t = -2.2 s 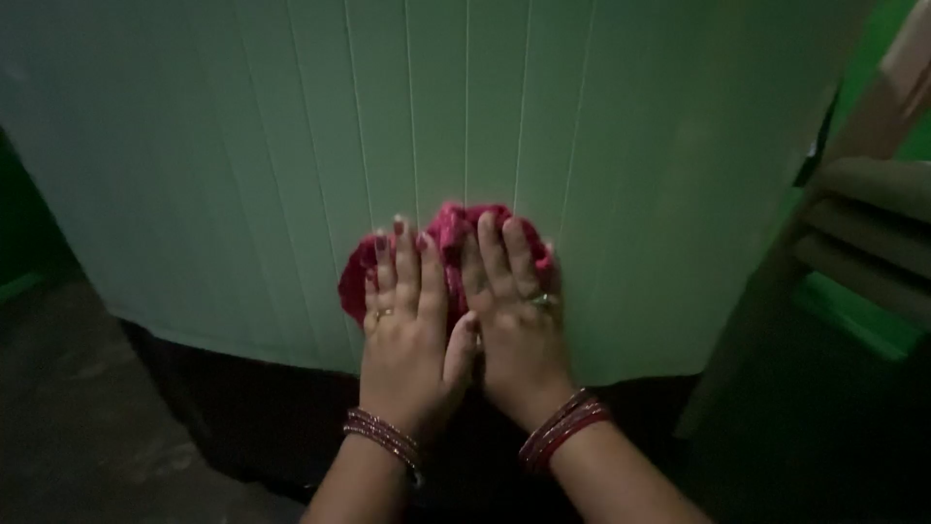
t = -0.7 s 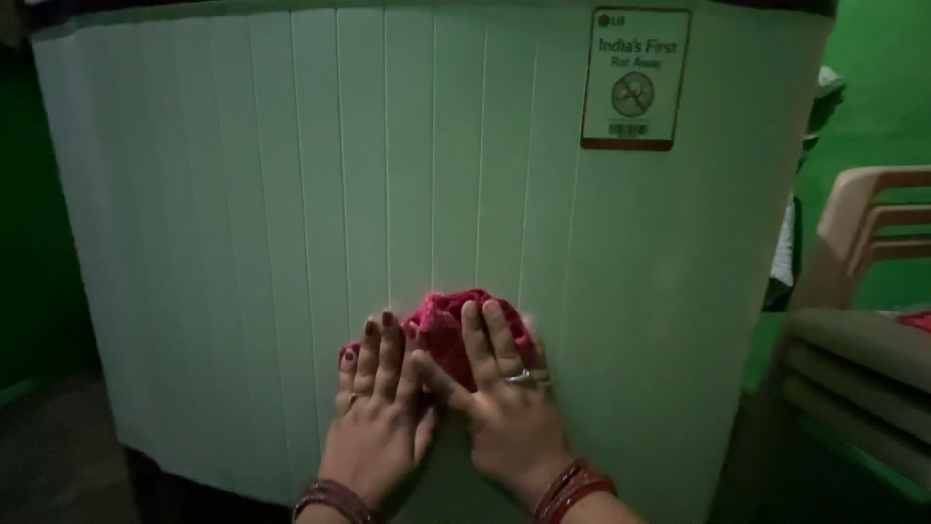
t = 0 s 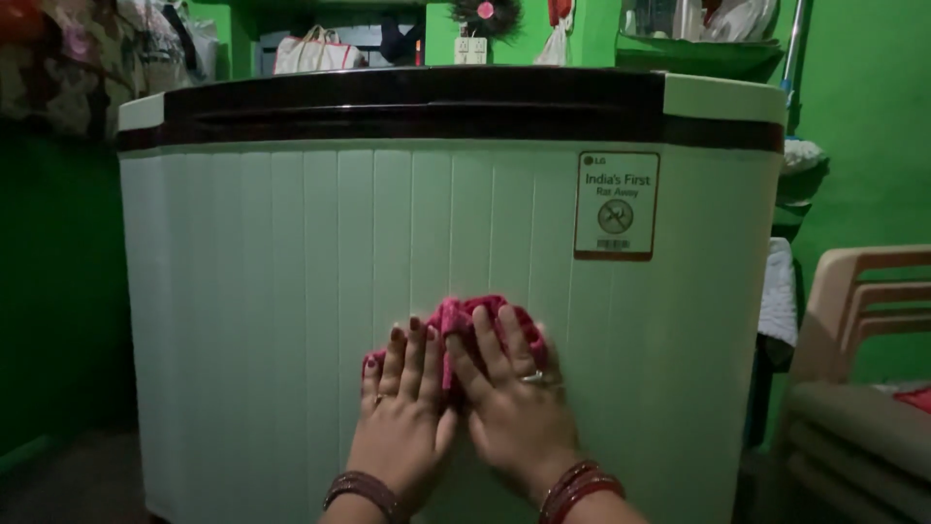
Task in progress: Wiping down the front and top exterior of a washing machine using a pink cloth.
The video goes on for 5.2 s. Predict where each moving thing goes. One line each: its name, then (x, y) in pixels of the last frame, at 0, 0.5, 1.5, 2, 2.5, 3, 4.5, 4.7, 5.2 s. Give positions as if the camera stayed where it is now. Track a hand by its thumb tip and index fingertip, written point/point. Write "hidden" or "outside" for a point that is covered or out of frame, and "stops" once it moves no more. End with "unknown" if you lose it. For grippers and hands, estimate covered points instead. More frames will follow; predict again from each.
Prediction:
pink cloth: (457, 346) (465, 320) (460, 250) (447, 217) (457, 173) (454, 176) (348, 84) (373, 108) (451, 122)
left hand: (453, 406)/(433, 329) (466, 382)/(435, 304) (474, 292)/(461, 218) (460, 260)/(456, 185) (473, 218)/(466, 146) (456, 222)/(467, 153) (350, 128)/(339, 54) (382, 142)/(372, 77) (404, 164)/(395, 84)
right hand: (470, 403)/(452, 334) (483, 375)/(461, 306) (495, 293)/(469, 240) (480, 264)/(465, 206) (495, 225)/(471, 156) (498, 235)/(484, 173) (366, 129)/(354, 73) (393, 131)/(385, 91) (493, 113)/(485, 96)

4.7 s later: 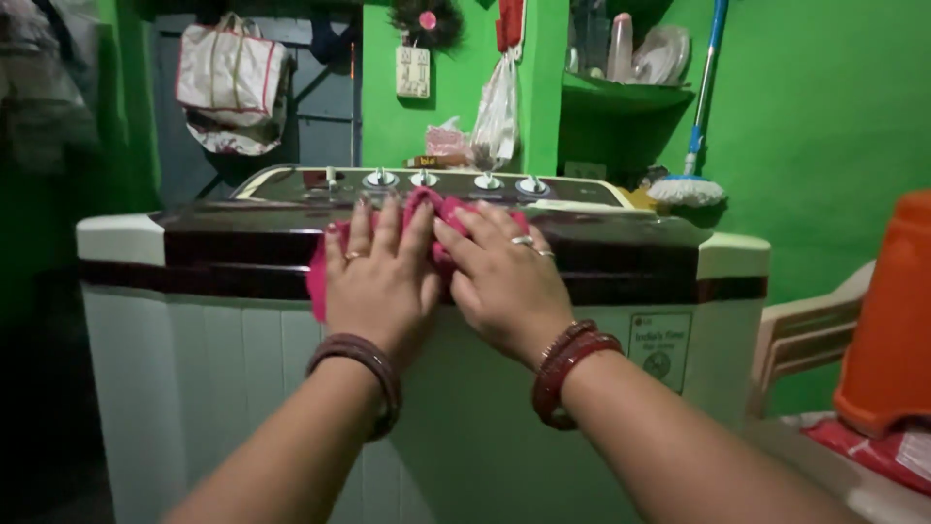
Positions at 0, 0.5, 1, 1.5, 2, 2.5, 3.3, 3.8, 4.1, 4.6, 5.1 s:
pink cloth: (426, 240) (504, 243) (462, 233) (478, 236) (477, 238) (477, 216) (471, 222) (539, 224) (510, 231) (524, 237) (499, 223)
left hand: (433, 273)/(422, 200) (451, 288)/(439, 195) (409, 268)/(395, 206) (424, 279)/(405, 213) (420, 266)/(403, 212) (443, 264)/(421, 220) (447, 275)/(422, 211) (450, 254)/(434, 211) stops
right hand: (458, 275)/(443, 223) (559, 243)/(542, 214) (473, 253)/(469, 212) (510, 227)/(491, 185) (510, 245)/(493, 213) (458, 237)/(457, 204) (462, 220)/(460, 219) (569, 222)/(554, 212) (502, 226)/(512, 214) (528, 235)/(527, 213) (492, 216)/(515, 222)

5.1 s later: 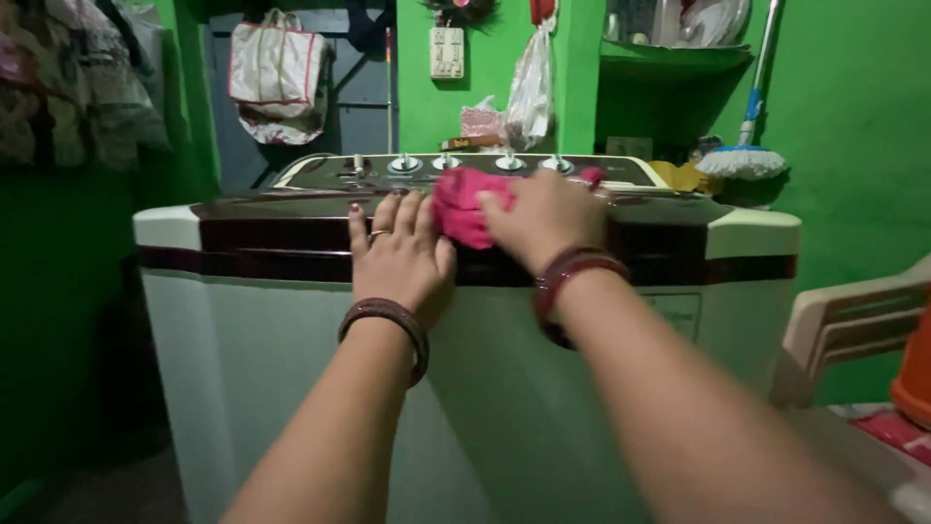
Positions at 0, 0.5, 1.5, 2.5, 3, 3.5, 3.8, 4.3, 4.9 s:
pink cloth: (495, 205) (471, 214) (493, 188) (523, 193) (524, 203) (493, 206) (503, 209) (433, 217) (524, 202)
left hand: (442, 241)/(425, 195) (444, 248)/(424, 191) (453, 234)/(427, 191) (457, 231)/(434, 188) (454, 232)/(435, 190) (456, 247)/(433, 194) (453, 239)/(432, 190) (407, 231)/(410, 188) (521, 213)/(502, 204)
right hand: (486, 197)/(514, 205) (470, 203)/(478, 201) (491, 184)/(507, 197) (505, 185)/(526, 193) (538, 208)/(547, 204) (464, 207)/(470, 195) (519, 198)/(515, 196) (427, 223)/(429, 203) (533, 199)/(534, 210)

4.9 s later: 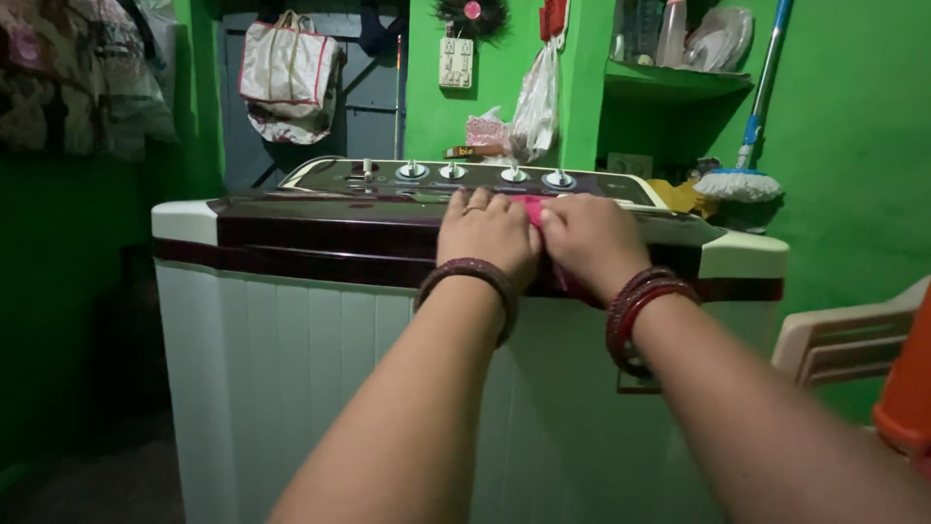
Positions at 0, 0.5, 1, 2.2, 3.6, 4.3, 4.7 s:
pink cloth: (534, 214) (460, 218) (527, 199) (498, 207) (558, 211) (472, 215) (542, 204)
left hand: (531, 225)/(513, 215) (423, 237)/(410, 214) (528, 213)/(509, 207) (497, 218)/(480, 209) (528, 204)/(508, 200) (430, 211)/(417, 205) (513, 201)/(492, 191)
right hand: (544, 211)/(544, 221) (438, 237)/(430, 206) (539, 213)/(528, 198) (510, 223)/(500, 207) (565, 188)/(572, 193) (458, 221)/(460, 217) (556, 207)/(546, 186)

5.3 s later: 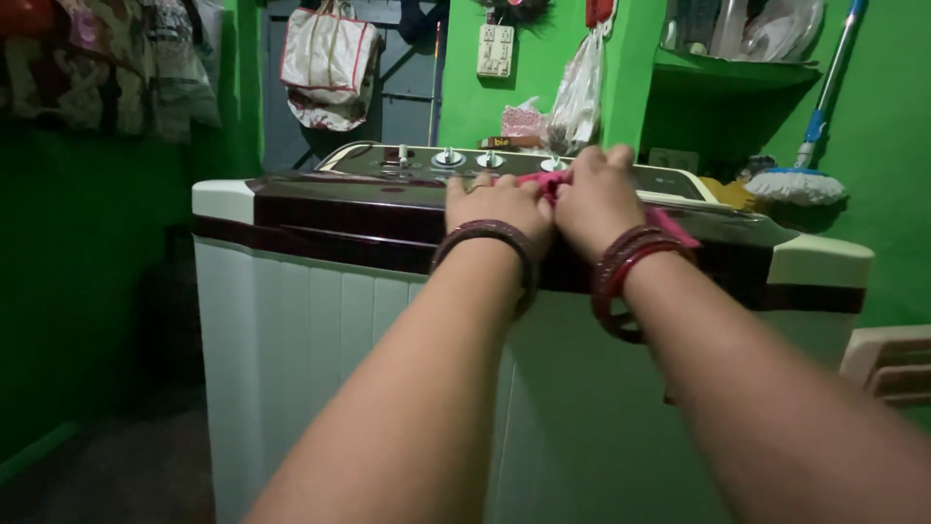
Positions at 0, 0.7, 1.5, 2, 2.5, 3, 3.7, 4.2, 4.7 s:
pink cloth: (567, 195) (606, 209) (563, 194) (571, 197) (507, 191) (476, 184) (500, 170) (492, 200) (565, 196)
left hand: (544, 197)/(530, 188) (575, 201)/(557, 191) (545, 200)/(530, 189) (539, 204)/(529, 196) (497, 190)/(486, 187) (458, 198)/(446, 192) (499, 178)/(480, 178) (446, 217)/(435, 195) (548, 213)/(526, 195)
right hand: (562, 187)/(581, 171) (631, 218)/(615, 200) (565, 222)/(560, 211) (594, 202)/(587, 194) (513, 207)/(516, 186) (481, 205)/(479, 194) (508, 179)/(504, 174) (475, 221)/(467, 197) (580, 220)/(566, 193)

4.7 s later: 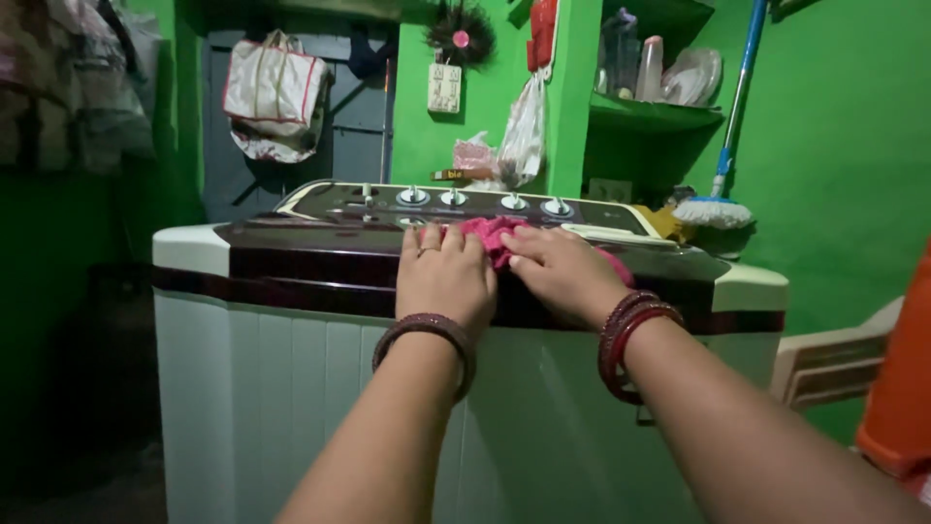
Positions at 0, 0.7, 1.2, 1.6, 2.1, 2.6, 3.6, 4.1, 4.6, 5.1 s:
pink cloth: (502, 242) (468, 233) (463, 220) (391, 225) (329, 227) (381, 226) (404, 222) (369, 236) (408, 231) (416, 242)
left hand: (486, 259)/(467, 242) (450, 249)/(433, 248) (471, 245)/(454, 230) (348, 235)/(349, 226) (308, 229)/(306, 226) (384, 239)/(360, 241) (387, 211)/(367, 216) (340, 240)/(308, 245) (406, 236)/(379, 241) (369, 240)/(364, 252)
right hand: (517, 262)/(504, 237) (479, 232)/(479, 242) (467, 228)/(466, 227) (358, 238)/(350, 221) (318, 239)/(313, 227) (380, 241)/(367, 233) (404, 223)/(414, 220) (345, 245)/(341, 236) (404, 239)/(408, 243) (390, 237)/(402, 237)

